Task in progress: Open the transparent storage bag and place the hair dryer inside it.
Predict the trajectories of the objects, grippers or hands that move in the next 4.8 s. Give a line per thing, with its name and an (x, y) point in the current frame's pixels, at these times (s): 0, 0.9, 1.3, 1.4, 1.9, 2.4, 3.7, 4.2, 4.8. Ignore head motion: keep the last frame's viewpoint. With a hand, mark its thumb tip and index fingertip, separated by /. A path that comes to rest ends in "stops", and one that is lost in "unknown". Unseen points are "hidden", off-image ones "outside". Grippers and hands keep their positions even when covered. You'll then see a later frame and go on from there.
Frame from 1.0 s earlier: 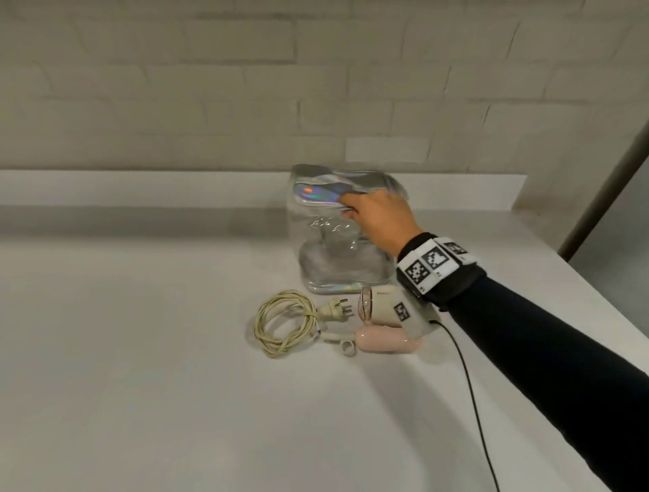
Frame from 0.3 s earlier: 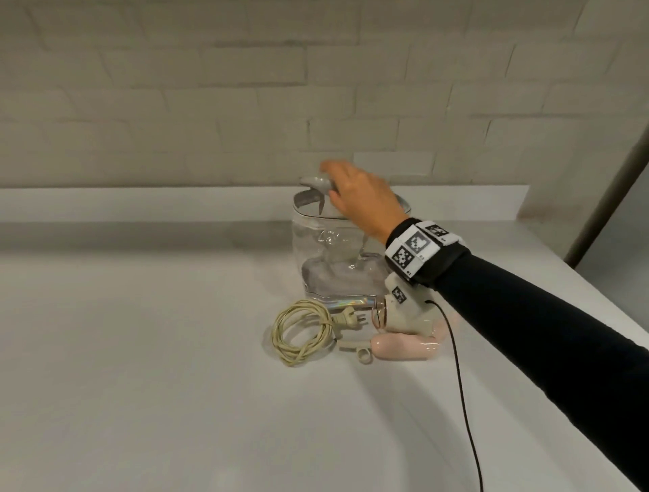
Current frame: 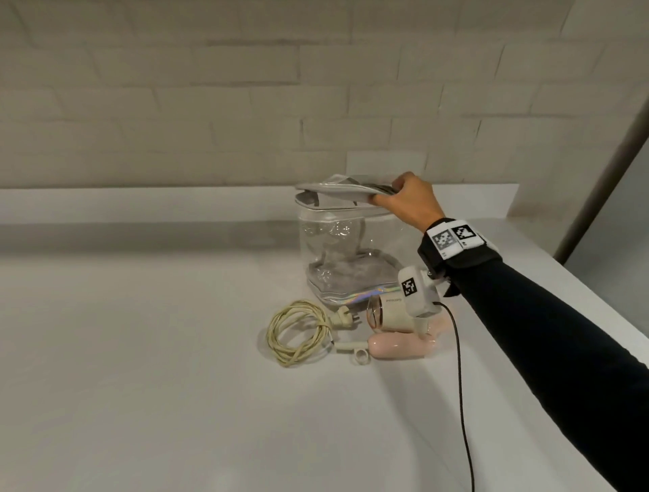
pink and white hair dryer with coiled cord: (396, 332) (396, 332) (396, 332) (396, 332) (396, 332) (405, 341) (381, 322) (355, 176) (357, 270)

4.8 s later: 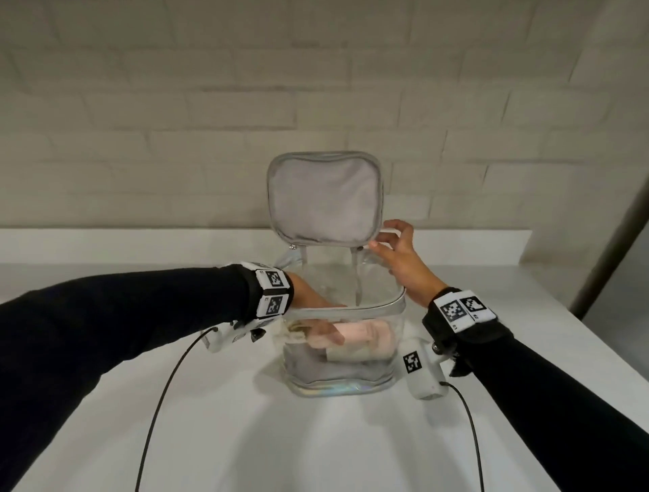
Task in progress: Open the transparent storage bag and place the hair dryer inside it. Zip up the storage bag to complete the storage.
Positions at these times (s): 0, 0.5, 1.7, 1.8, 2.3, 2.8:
pink and white hair dryer with coiled cord: (352, 340) (331, 353) stops
left hand: (344, 346)/(330, 335) (244, 269)/(257, 273) (254, 295)/(268, 304) (256, 295)/(268, 305) (316, 319)/(318, 270) (322, 302)/(334, 255)
right hand: (370, 241)/(379, 221) (387, 263)/(369, 256) (304, 313)/(298, 258) (321, 321)/(305, 262) (325, 316)/(314, 257) (317, 292)/(324, 305)

